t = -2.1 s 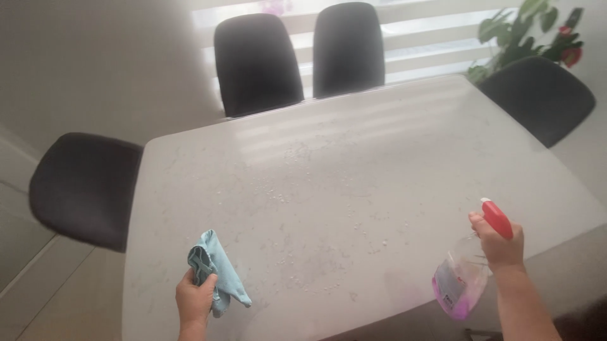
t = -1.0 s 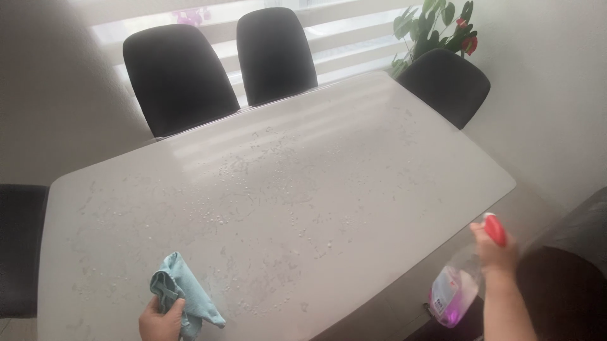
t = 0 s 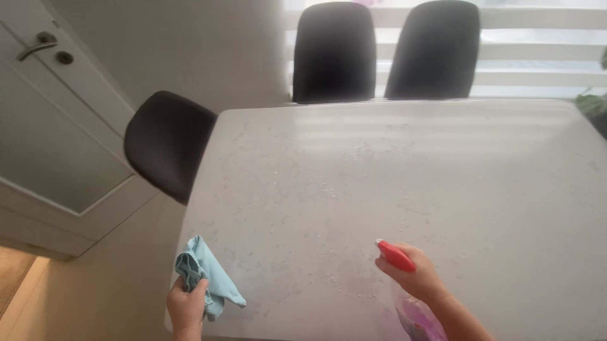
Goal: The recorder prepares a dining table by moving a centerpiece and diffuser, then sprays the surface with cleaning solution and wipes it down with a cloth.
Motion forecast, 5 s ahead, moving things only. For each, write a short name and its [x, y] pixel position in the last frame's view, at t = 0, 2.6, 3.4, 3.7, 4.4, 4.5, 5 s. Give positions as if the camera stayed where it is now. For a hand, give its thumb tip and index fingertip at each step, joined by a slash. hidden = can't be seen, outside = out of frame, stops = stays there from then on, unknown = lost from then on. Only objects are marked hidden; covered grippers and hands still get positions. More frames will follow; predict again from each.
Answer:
light blue cloth: [207, 277] [421, 262] [470, 282] [435, 278] [439, 257] [424, 256] [500, 284]
spray bottle with red trigger head: [412, 305] outside outside outside outside hidden hidden
left hand: [202, 284]/[198, 280] [421, 270]/[413, 254] [463, 273]/[465, 273] [423, 268]/[427, 258] [414, 246]/[420, 252] [410, 240]/[414, 246] [437, 267]/[422, 254]
right hand: [375, 265]/[382, 271] outside [462, 321]/[486, 288] [470, 303]/[459, 284] [415, 289]/[410, 259] [448, 293]/[438, 273] [516, 293]/[503, 293]

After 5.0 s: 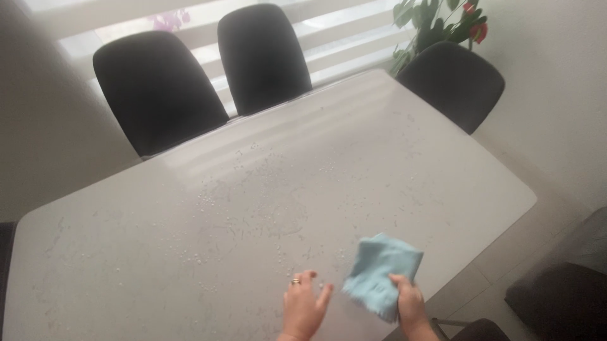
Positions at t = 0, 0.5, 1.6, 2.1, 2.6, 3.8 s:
light blue cloth: [382, 274] [364, 236] [332, 274] [368, 207] [404, 224] [338, 257]
left hand: [329, 287]/[315, 277] [288, 293]/[279, 275] [296, 273]/[287, 253] [301, 263]/[292, 244] [307, 256]/[298, 238] [310, 255]/[303, 237]
right hand: [395, 277]/[387, 281] [346, 246]/[360, 224] [343, 294]/[317, 273] [361, 214]/[356, 201] [399, 234]/[394, 215] [341, 271]/[323, 251]

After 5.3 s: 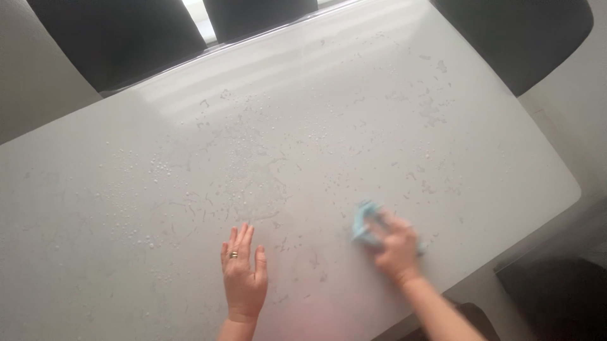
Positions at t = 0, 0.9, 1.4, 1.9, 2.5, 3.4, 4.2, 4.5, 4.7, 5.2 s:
light blue cloth: [378, 228] [420, 180] [247, 237] [354, 203] [431, 258] [507, 201] [513, 150] [394, 192] [482, 174] [354, 160]
left hand: [260, 251]/[252, 228] [232, 274]/[222, 251] [232, 266]/[221, 243] [189, 294]/[180, 273] [198, 293]/[191, 271] [311, 228]/[307, 211] [332, 216]/[304, 191] [335, 218]/[309, 191] [336, 220]/[309, 194] [339, 223]/[316, 191]
right hand: [367, 234]/[361, 220] [403, 180]/[414, 167] [237, 261]/[225, 241] [339, 201]/[346, 186] [419, 261]/[422, 239] [495, 196]/[508, 188] [497, 146]/[515, 144] [392, 209]/[377, 186] [465, 177]/[471, 159] [355, 178]/[340, 154]

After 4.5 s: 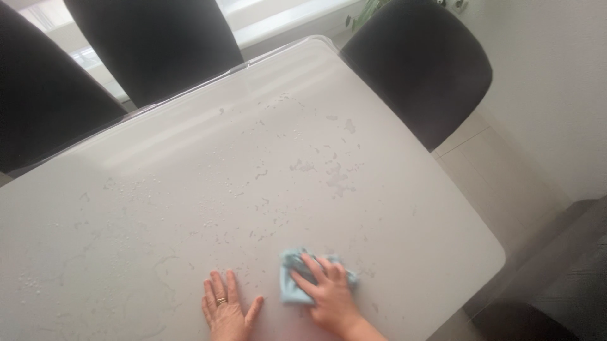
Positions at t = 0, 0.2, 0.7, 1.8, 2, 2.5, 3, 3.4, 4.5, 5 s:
light blue cloth: [311, 277] [404, 246] [266, 242] [351, 157] [337, 122] [214, 151] [414, 187] [270, 270] outside outside
left hand: [261, 301]/[228, 275] [263, 302]/[231, 275] [264, 308]/[232, 277] [233, 308]/[216, 289] [228, 308]/[215, 293] [205, 306]/[211, 289] [226, 303]/[217, 287] [250, 306]/[236, 286] outside outside
right hand: [310, 298]/[291, 272] [387, 250]/[391, 229] [269, 263]/[249, 238] [335, 161]/[350, 147] [324, 121]/[331, 111] [214, 159]/[201, 151] [406, 178]/[412, 194] [264, 284]/[256, 265] outside outside

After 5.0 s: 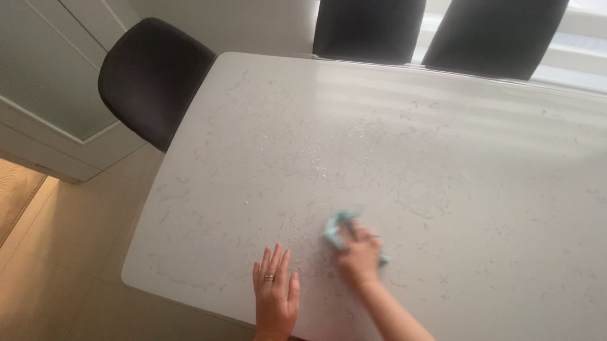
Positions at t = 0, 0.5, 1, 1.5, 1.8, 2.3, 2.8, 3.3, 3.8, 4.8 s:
light blue cloth: [351, 237] [425, 222] [315, 284] [315, 199] [238, 249] [347, 265] [396, 299] [288, 268] [324, 289] [153, 266]
left hand: [294, 278]/[288, 253] [270, 286]/[260, 263] [253, 275]/[242, 252] [190, 235]/[185, 213] [192, 225]/[189, 203] [186, 248]/[181, 226] [148, 275]/[140, 253] [122, 250]/[109, 229] [61, 218]/[55, 197] [85, 213]/[82, 191]
right hand: [349, 248]/[341, 225] [413, 230]/[415, 207] [321, 302]/[300, 290] [306, 200]/[315, 190] [232, 270]/[221, 245] [339, 275]/[346, 251] [389, 296]/[393, 283] [280, 278]/[278, 253] [314, 284]/[333, 271] [141, 286]/[129, 269]

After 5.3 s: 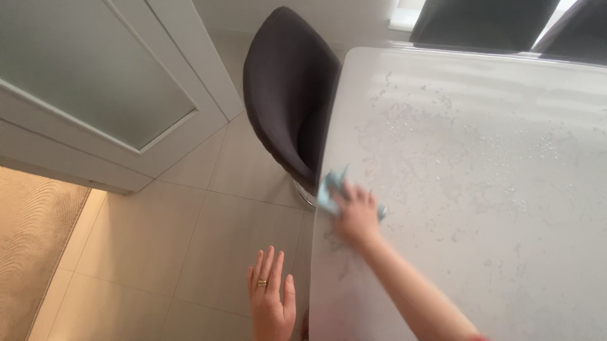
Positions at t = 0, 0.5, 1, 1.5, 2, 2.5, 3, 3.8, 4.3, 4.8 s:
light blue cloth: [344, 196] [403, 198] [378, 291] [492, 183] [499, 223] [353, 181] [441, 137] [478, 150] [340, 111] [477, 89]
left hand: [290, 281]/[282, 255] [305, 267]/[299, 242] [344, 260]/[342, 235] [335, 265]/[333, 242] [335, 248]/[333, 226] [316, 235]/[312, 211] [310, 230]/[309, 208] [331, 212]/[332, 193] [346, 199]/[349, 179] [353, 192]/[349, 171]
right hand: [338, 215]/[332, 189] [396, 209]/[393, 189] [381, 311]/[358, 288] [478, 180]/[486, 167] [490, 236]/[485, 211] [352, 199]/[341, 174] [431, 146]/[433, 122] [465, 145]/[477, 131] [329, 123]/[326, 105] [466, 84]/[482, 73]

